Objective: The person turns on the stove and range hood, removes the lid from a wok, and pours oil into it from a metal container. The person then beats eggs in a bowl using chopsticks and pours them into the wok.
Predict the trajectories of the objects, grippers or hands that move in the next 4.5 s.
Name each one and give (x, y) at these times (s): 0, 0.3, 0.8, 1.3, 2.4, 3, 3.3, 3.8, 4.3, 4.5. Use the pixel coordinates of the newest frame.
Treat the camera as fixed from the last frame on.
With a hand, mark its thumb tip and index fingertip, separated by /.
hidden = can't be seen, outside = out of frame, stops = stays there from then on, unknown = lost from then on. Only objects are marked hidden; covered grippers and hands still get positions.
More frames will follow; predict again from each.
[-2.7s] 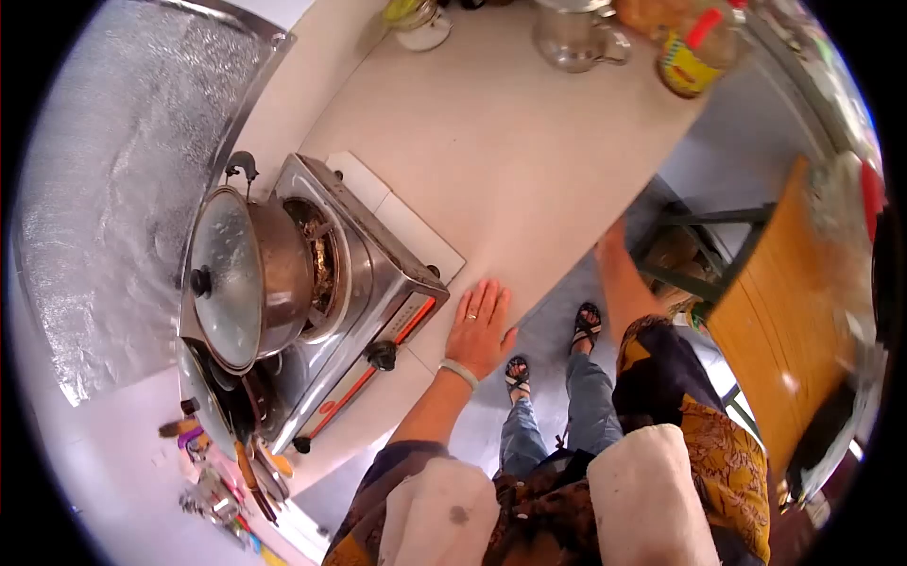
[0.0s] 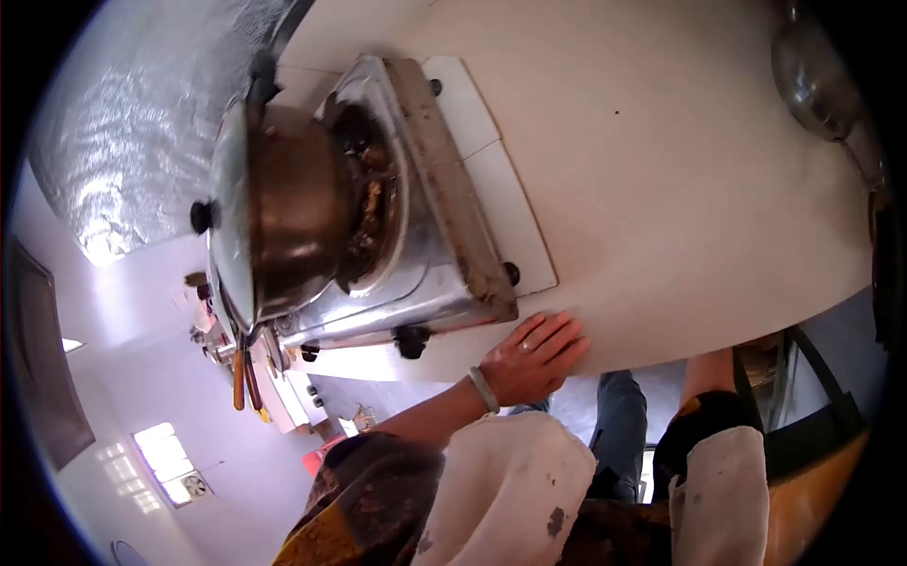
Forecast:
left hand: (559, 370)/(582, 340) (548, 387)/(566, 354) (370, 416)/(372, 411) (300, 369)/(309, 372) (311, 348)/(324, 352) (312, 354)/(322, 356) (305, 360)/(309, 361) (308, 350)/(324, 354) stops

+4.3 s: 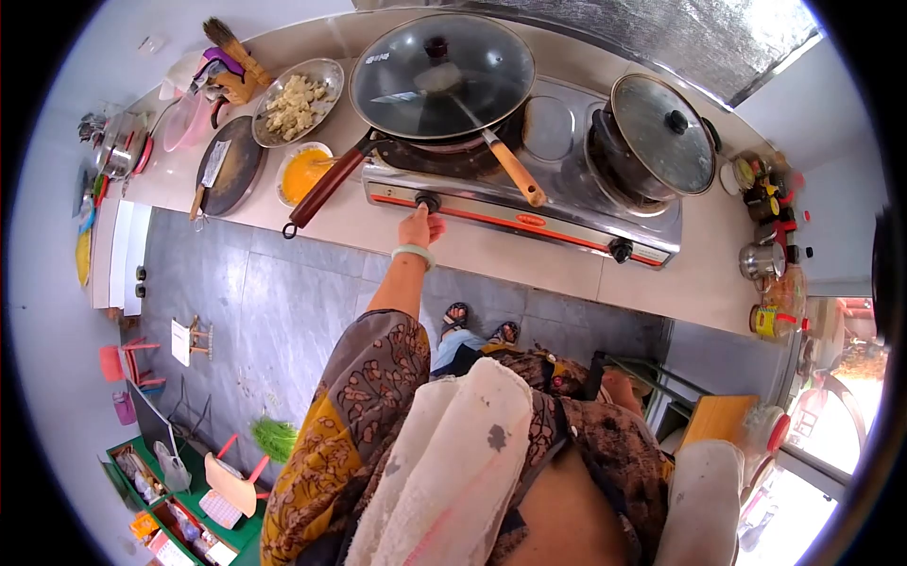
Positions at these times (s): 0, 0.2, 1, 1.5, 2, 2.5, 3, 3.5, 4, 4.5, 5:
large glass wok lid: (442, 78) (442, 78) (442, 78) (442, 78) (442, 78) (442, 78) (442, 78) (443, 74) (405, 23) outside (352, 9)
left hand: (422, 203)/(433, 214) (423, 202)/(434, 214) (430, 208)/(418, 219) (425, 202)/(432, 217) (419, 201)/(430, 213) (418, 202)/(431, 216) (475, 135)/(470, 124) (446, 47)/(425, 42) outside/(364, 2) (286, 10)/(290, 17) (350, 20)/(345, 28)
right hand: (602, 378)/(603, 375) (603, 385)/(603, 382) (604, 384)/(604, 383) (595, 380)/(594, 378) (595, 394)/(595, 392) (591, 397)/(590, 396) (576, 376)/(578, 378) (509, 374)/(512, 372) (545, 387)/(545, 387) (533, 374)/(534, 370) (521, 370)/(521, 367)

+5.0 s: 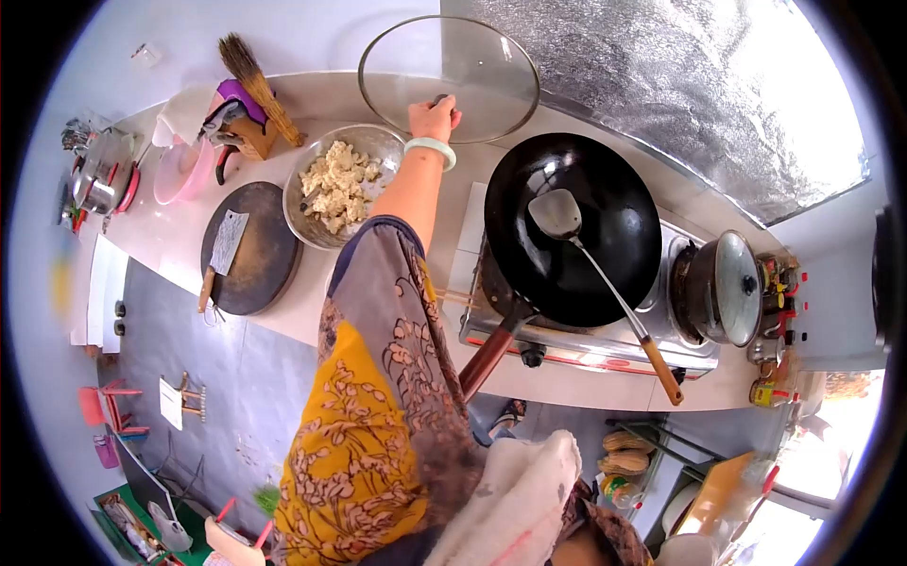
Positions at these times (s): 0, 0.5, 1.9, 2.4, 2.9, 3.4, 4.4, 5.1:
large glass wok lid: (449, 79) (470, 107) stops
steel oil pot with spout: (765, 351) (765, 351) (765, 351) (765, 351) (760, 358) (744, 397) (717, 415) (760, 436)
left hand: (451, 98)/(438, 105) (473, 121)/(468, 128) (383, 276)/(363, 268) (407, 532)/(394, 511) (478, 521)/(469, 516) unknown
right hand: (586, 474)/(584, 470) (582, 489)/(580, 485) (726, 411)/(725, 406) (755, 358)/(755, 358) (762, 370)/(757, 373) (738, 413)/(743, 407) (714, 433)/(705, 440) (770, 463)/(763, 465)

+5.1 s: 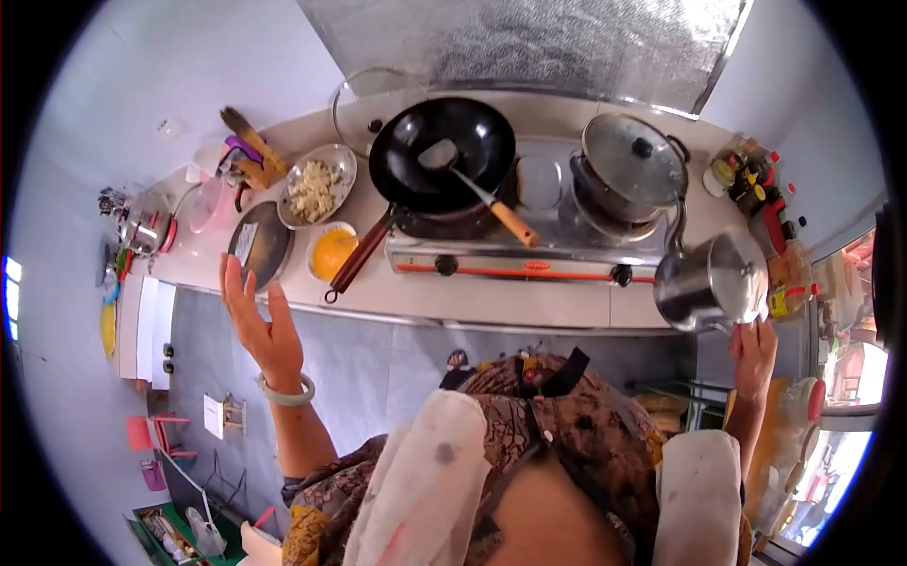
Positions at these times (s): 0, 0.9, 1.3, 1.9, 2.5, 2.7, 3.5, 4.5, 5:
steel oil pot with spout: (709, 283) (477, 143) (460, 133) (467, 102) (528, 127) (527, 145) (506, 106) (443, 120) (465, 94)
left hand: (269, 287)/(236, 257) (259, 299)/(248, 280) (266, 308)/(256, 291) (268, 309)/(260, 294) (282, 298)/(276, 283) (284, 294)/(279, 279) (280, 306)/(275, 294) (279, 314)/(276, 303) (285, 298)/(282, 284)
right hand: (747, 317)/(738, 325) (504, 121)/(524, 135) (475, 107)/(497, 117) (474, 73)/(499, 85) (539, 98)/(564, 113) (540, 117)/(561, 132) (516, 77)/(541, 95) (463, 94)/(476, 113) (518, 92)/(516, 115)

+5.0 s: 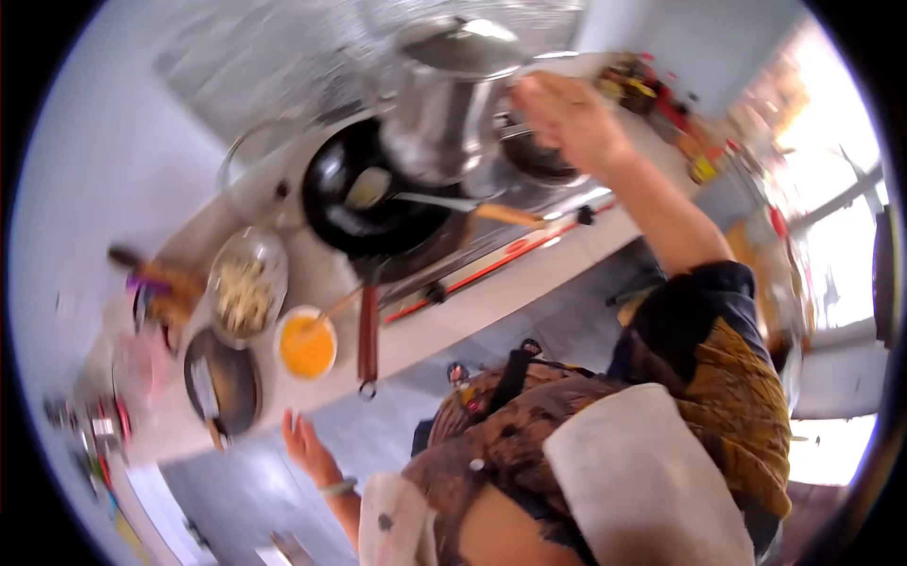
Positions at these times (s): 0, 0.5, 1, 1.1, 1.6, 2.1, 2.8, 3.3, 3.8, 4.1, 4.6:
steel oil pot with spout: (446, 99) (687, 115) (700, 150) (697, 154) (679, 169) (679, 164) stops
metal spatula with wooden handle: (446, 202) (446, 202) (446, 202) (446, 202) (446, 202) (446, 202) (446, 202) (436, 193) (461, 181) (433, 195) (433, 191)
left hand: (302, 423)/(287, 411) (269, 440)/(260, 430) (403, 409)/(397, 410) (415, 411)/(409, 413) (456, 473)/(449, 473) (476, 470)/(466, 472) (331, 404)/(335, 397) (356, 346)/(368, 336) stops
right hand: (526, 81)/(519, 106) (731, 141)/(720, 153) (711, 168)/(706, 174) (706, 169)/(701, 175) (688, 180)/(685, 180) (686, 169)/(685, 173) (596, 192)/(584, 180) (507, 203)/(486, 186) (533, 162)/(512, 161) (501, 200)/(484, 190) (492, 211)/(478, 200)

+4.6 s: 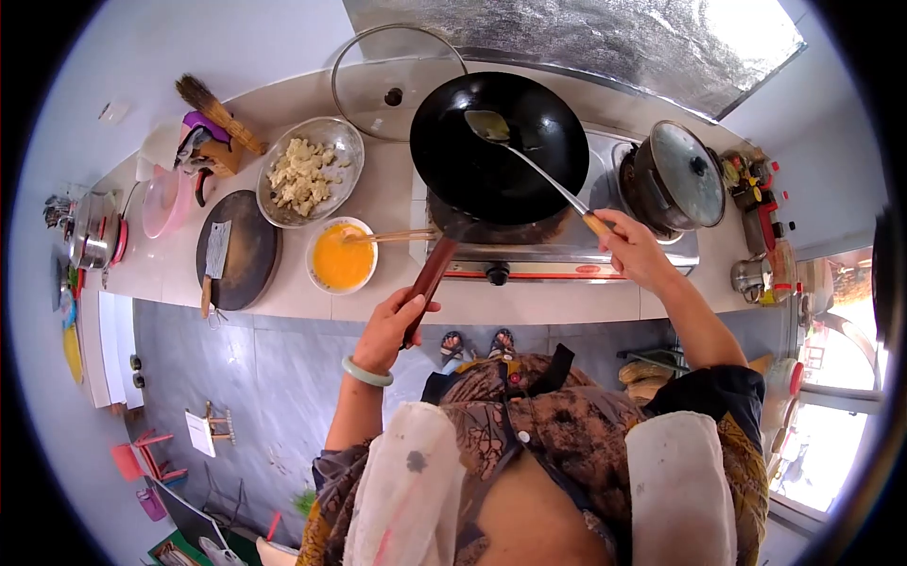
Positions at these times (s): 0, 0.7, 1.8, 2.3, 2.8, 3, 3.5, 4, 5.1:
metal spatula with wooden handle: (553, 181) (559, 236) (554, 151) (619, 143) (549, 182) (548, 175) (586, 233) (549, 200) (502, 216)
left hand: (420, 299)/(430, 291) (418, 301)/(428, 290) (414, 295)/(423, 284) (412, 294)/(421, 283) (364, 309)/(384, 298) (354, 319)/(371, 309) (356, 315)/(375, 309) (321, 341)/(326, 335) (365, 361)/(370, 356)
right hand: (606, 238)/(596, 218) (633, 293)/(619, 275) (637, 159)/(626, 148) (704, 144)/(693, 135) (617, 214)/(611, 210) (607, 220)/(601, 214) (650, 288)/(636, 291) (596, 265)/(591, 247) (536, 270)/(530, 249)

